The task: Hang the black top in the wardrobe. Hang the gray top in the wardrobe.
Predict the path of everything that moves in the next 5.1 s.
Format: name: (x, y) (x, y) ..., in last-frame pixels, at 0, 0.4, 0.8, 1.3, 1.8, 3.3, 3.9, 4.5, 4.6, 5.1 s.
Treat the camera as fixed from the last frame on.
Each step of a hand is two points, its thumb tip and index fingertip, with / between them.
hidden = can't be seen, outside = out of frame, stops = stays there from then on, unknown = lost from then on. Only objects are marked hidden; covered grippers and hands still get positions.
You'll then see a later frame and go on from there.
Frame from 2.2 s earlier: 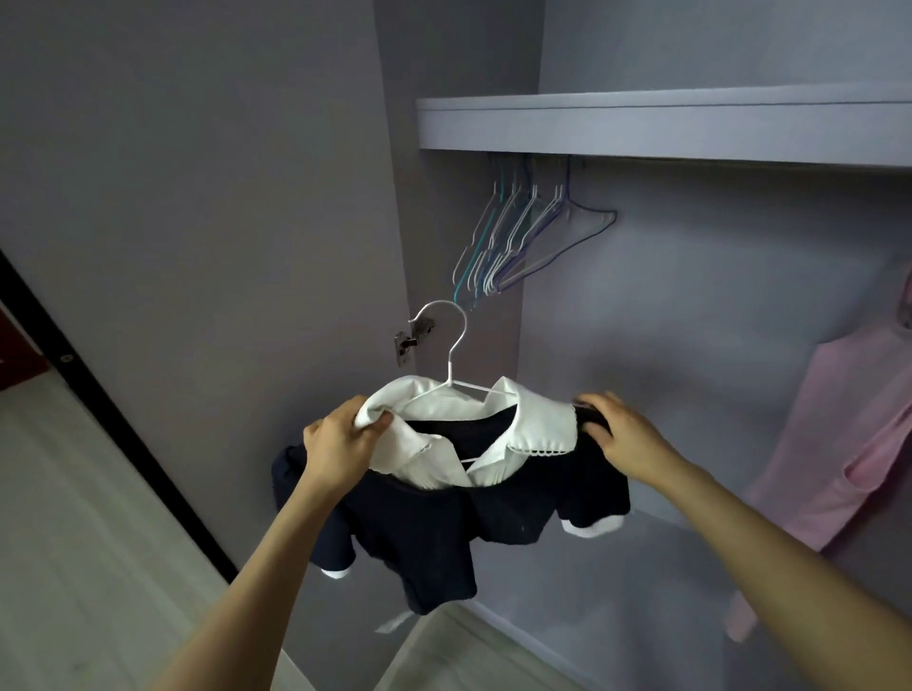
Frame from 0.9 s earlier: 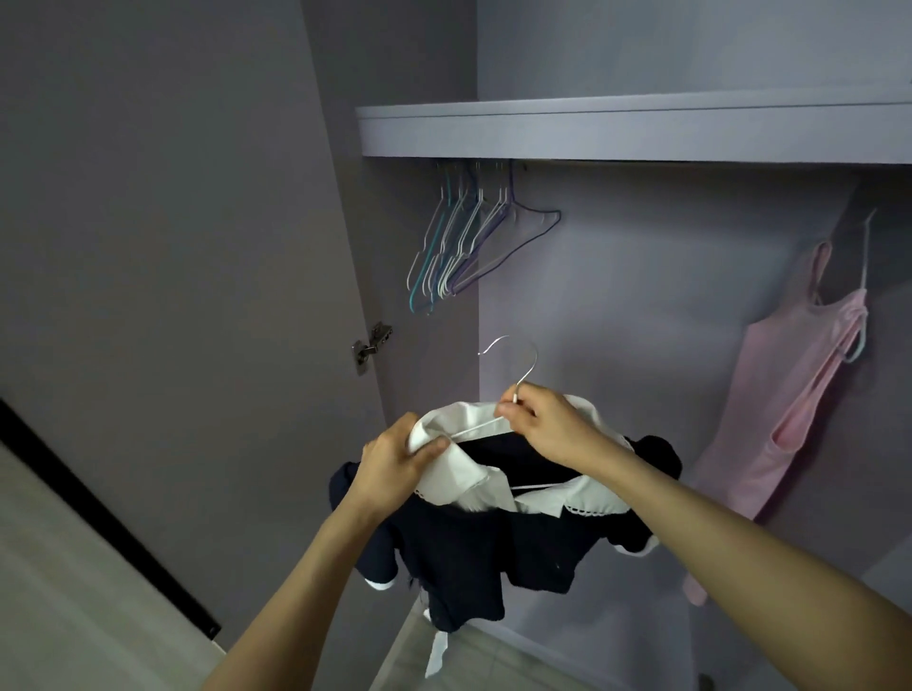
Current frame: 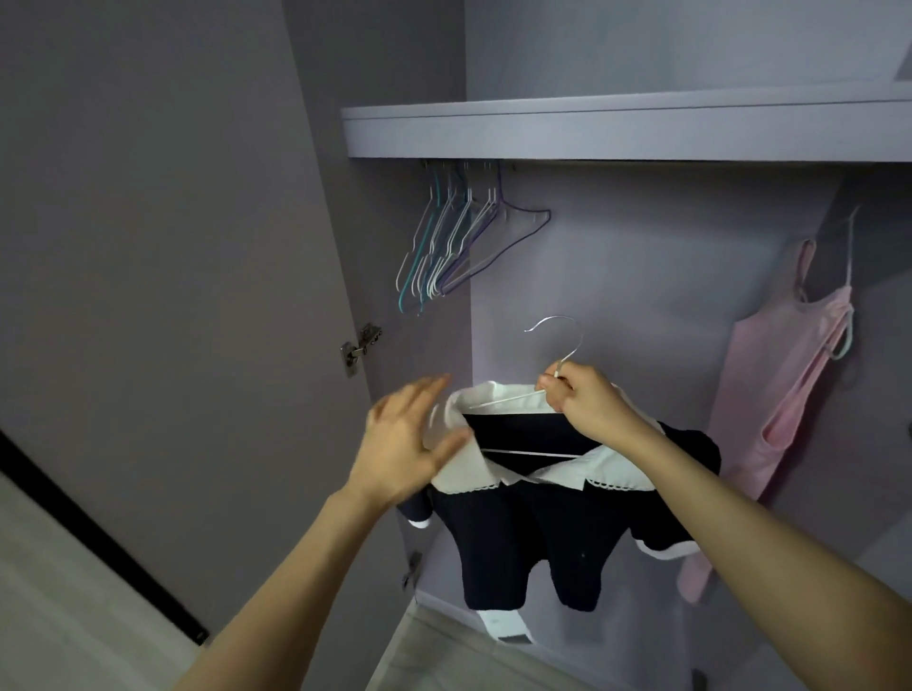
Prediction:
black top with white collar: (534, 513) (514, 521) (524, 495) (665, 463) (757, 358) hidden hidden hidden hidden hidden
white wire hanger: (549, 396) (530, 393) (531, 355) (686, 320) (809, 209) hidden hidden hidden hidden hidden
left hand: (465, 425)/(445, 374) (466, 403)/(472, 406) (475, 358)/(479, 356) (596, 307)/(596, 275) (729, 207)/(770, 120) outside unknown
right hand: (542, 375)/(548, 395) (604, 381)/(590, 352) (673, 415)/(667, 416) (799, 406)/(800, 413) (852, 292)/(848, 291) outside unknown

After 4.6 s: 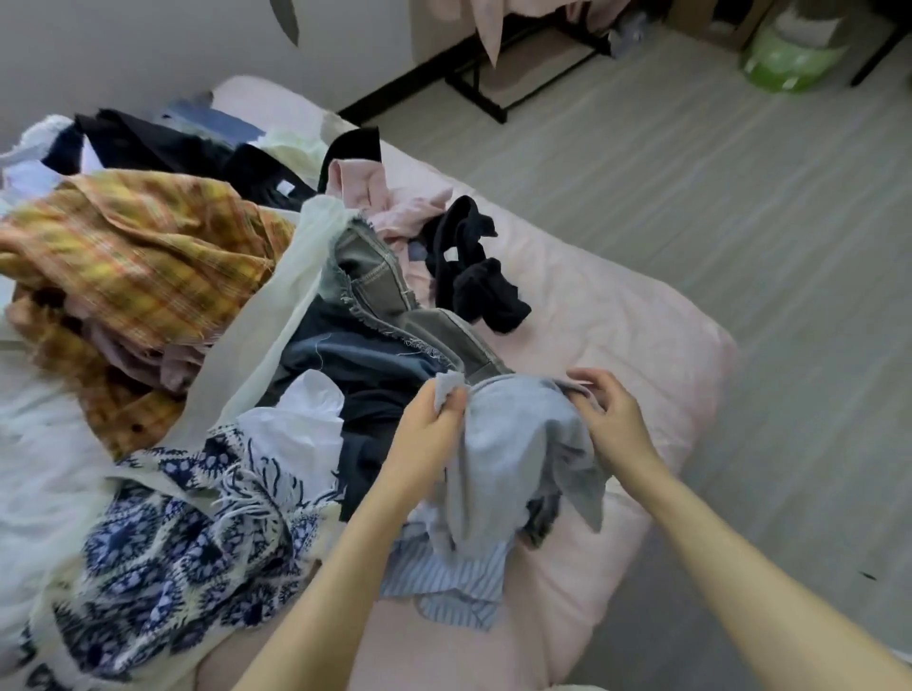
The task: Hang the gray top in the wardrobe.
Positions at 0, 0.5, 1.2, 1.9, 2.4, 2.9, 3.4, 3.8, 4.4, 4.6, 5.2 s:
gray printed top: (510, 449) (904, 591) hidden hidden hidden hidden hidden hidden hidden hidden hidden
left hand: (458, 384)/(469, 400) (696, 370)/(721, 398) outside unknown
right hand: (565, 385)/(561, 374) (822, 474)/(788, 460) outside unknown

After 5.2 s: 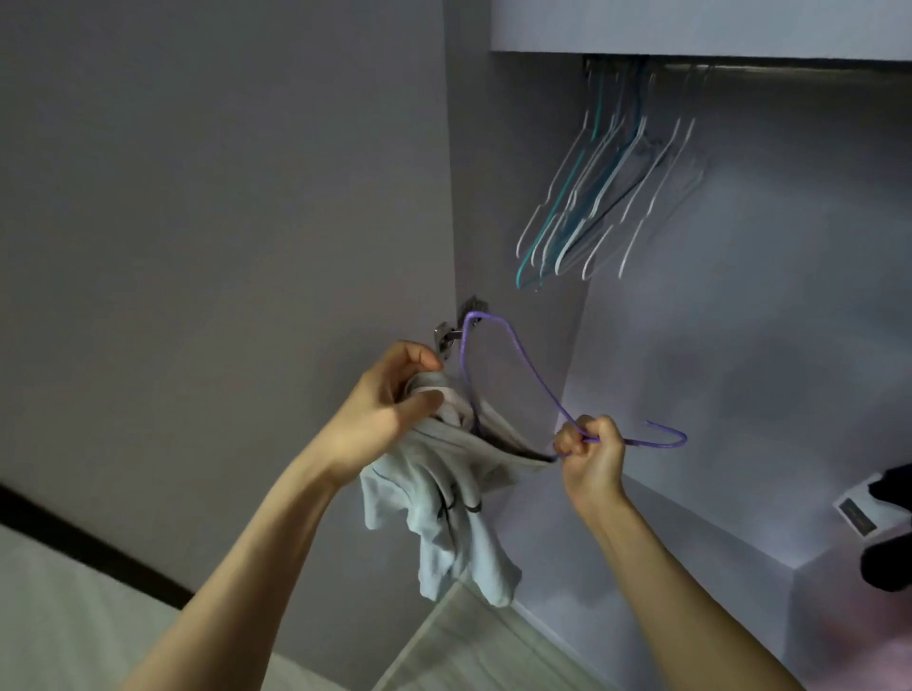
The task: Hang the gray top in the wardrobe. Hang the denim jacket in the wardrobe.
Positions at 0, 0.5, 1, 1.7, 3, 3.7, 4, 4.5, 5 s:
gray printed top: (442, 492) (488, 487) (452, 508) (501, 519) outside outside outside stops
purple wire hanger: (534, 399) (538, 391) (524, 392) (530, 392) outside outside outside hidden hidden
left hand: (442, 394)/(440, 371) (341, 378)/(359, 364) (385, 427)/(376, 397) (421, 421)/(430, 417) outside outside outside (349, 645)/(337, 598) unknown
right hand: (579, 428)/(589, 433) (568, 360)/(566, 344) (538, 363)/(531, 359) (537, 360)/(538, 345) outside outside outside (452, 609)/(435, 597) outside

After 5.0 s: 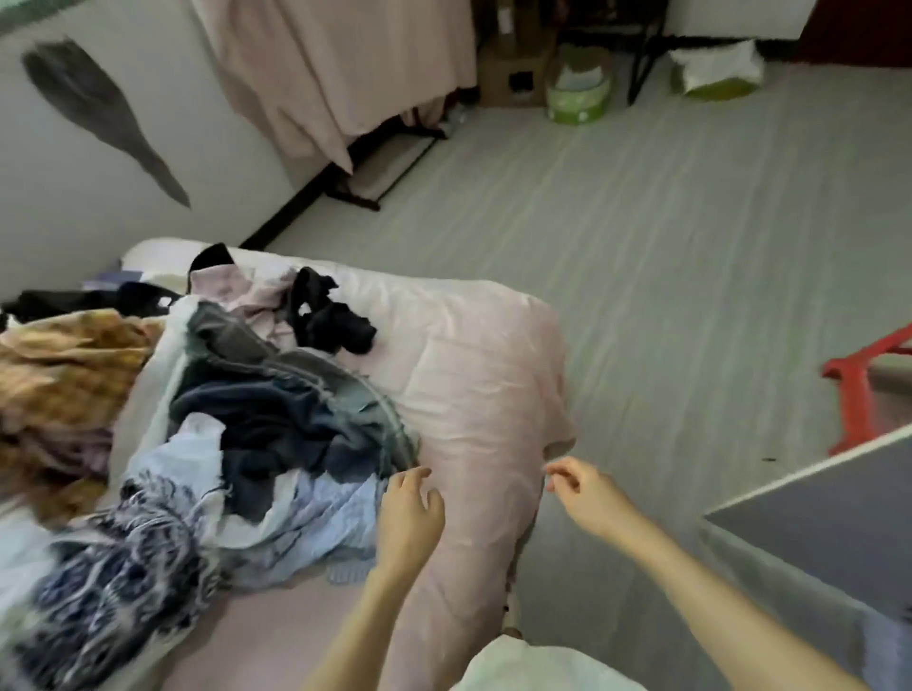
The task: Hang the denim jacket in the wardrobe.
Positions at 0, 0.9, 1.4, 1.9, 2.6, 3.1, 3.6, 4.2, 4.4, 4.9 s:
denim jacket: (285, 406) (231, 350) (272, 261) (633, 399) outside hidden hidden outside outside outside
left hand: (429, 493)/(429, 472) (294, 443)/(300, 389) (293, 278)/(279, 285) (638, 357)/(632, 361) outside outside unknown
right hand: (552, 480)/(541, 474) (334, 420)/(323, 416) (451, 243)/(434, 227) (770, 382)/(767, 351) outside unknown

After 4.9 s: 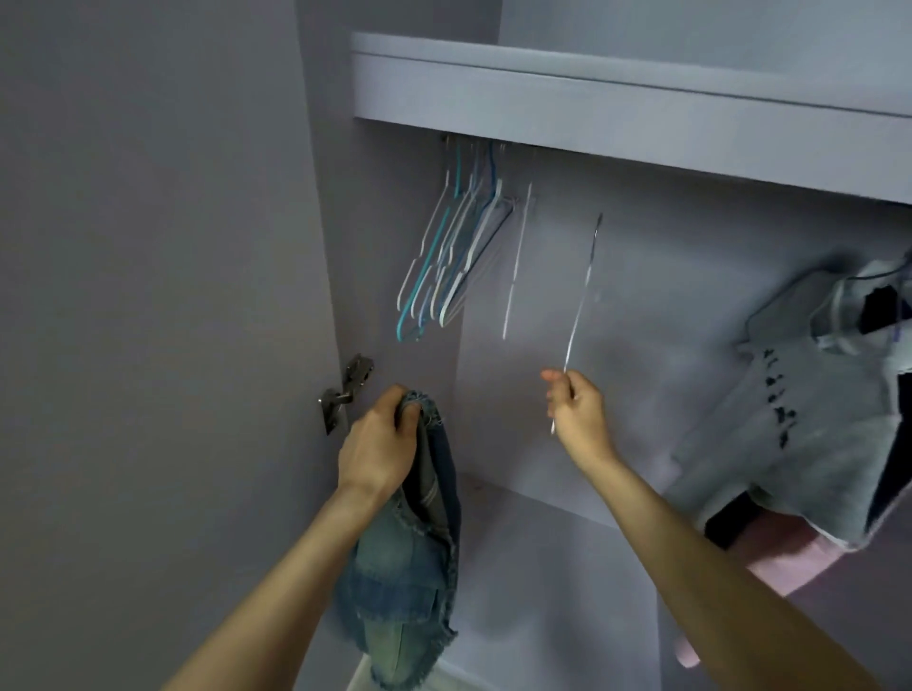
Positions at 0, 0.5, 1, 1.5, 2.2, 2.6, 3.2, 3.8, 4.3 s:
denim jacket: (406, 549) outside outside outside outside outside outside outside outside
white wire hanger: (577, 335) (581, 518) (608, 629) outside outside (572, 688) (610, 583) outside (480, 623)
left hand: (408, 399)/(406, 418) (477, 517)/(465, 555) (435, 542)/(449, 563) (487, 561)/(512, 555) (570, 611)/(593, 643) (409, 590)/(431, 565) (509, 672)/(475, 584) (546, 609)/(482, 666) (437, 574)/(411, 550)
right hand: (558, 378)/(539, 376) (602, 591)/(610, 599) (646, 591)/(643, 601) (523, 570)/(489, 557) (520, 594)/(498, 560) (594, 561)/(592, 581) (606, 503)/(600, 508) (569, 584)/(555, 574) (629, 501)/(599, 477)

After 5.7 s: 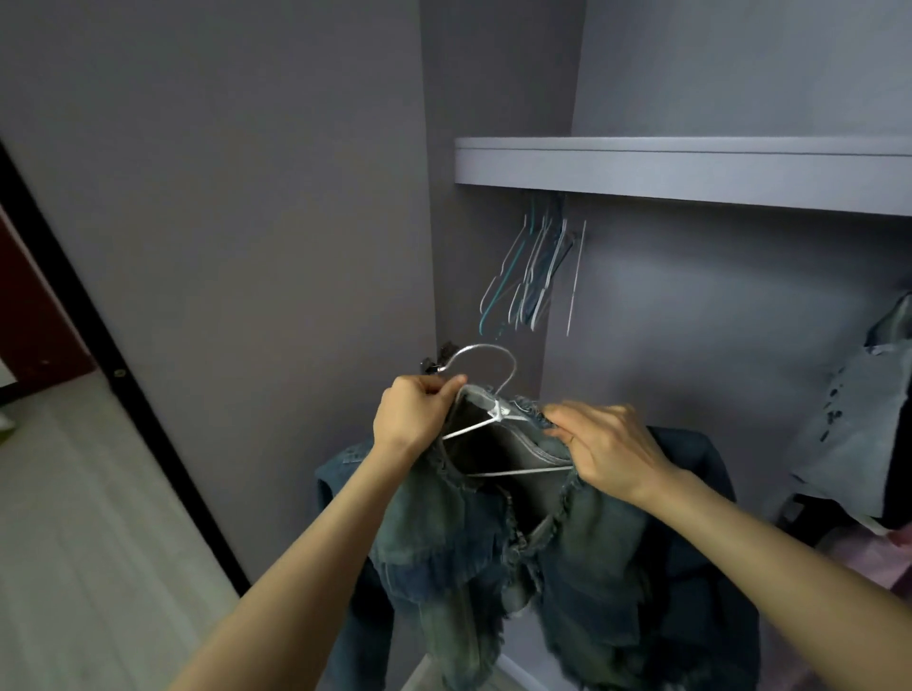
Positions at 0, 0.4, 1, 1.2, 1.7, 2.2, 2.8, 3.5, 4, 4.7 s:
denim jacket: (520, 549) (520, 532) (479, 492) (489, 502) (505, 507) (549, 502) (603, 510) (715, 498) (823, 466) (820, 462)
white wire hanger: (496, 435) (531, 410) (444, 382) (482, 395) (496, 392) (574, 382) (605, 397) (758, 349) (886, 286) (886, 301)
left hand: (461, 371)/(465, 408) (481, 375)/(479, 384) (397, 366)/(400, 374) (436, 374)/(439, 382) (453, 371)/(453, 377) (445, 398)/(432, 376) (563, 375)/(566, 387) (698, 311)/(708, 263) (792, 268)/(836, 183) (761, 300)/(791, 229)
right hand: (552, 417)/(545, 418) (594, 394)/(580, 383) (733, 413)/(709, 402) (639, 411)/(629, 389) (633, 396)/(627, 399) (635, 379)/(624, 381) (675, 397)/(657, 377) (853, 422)/(872, 466) (901, 336)/(905, 348) (878, 377)/(904, 354)

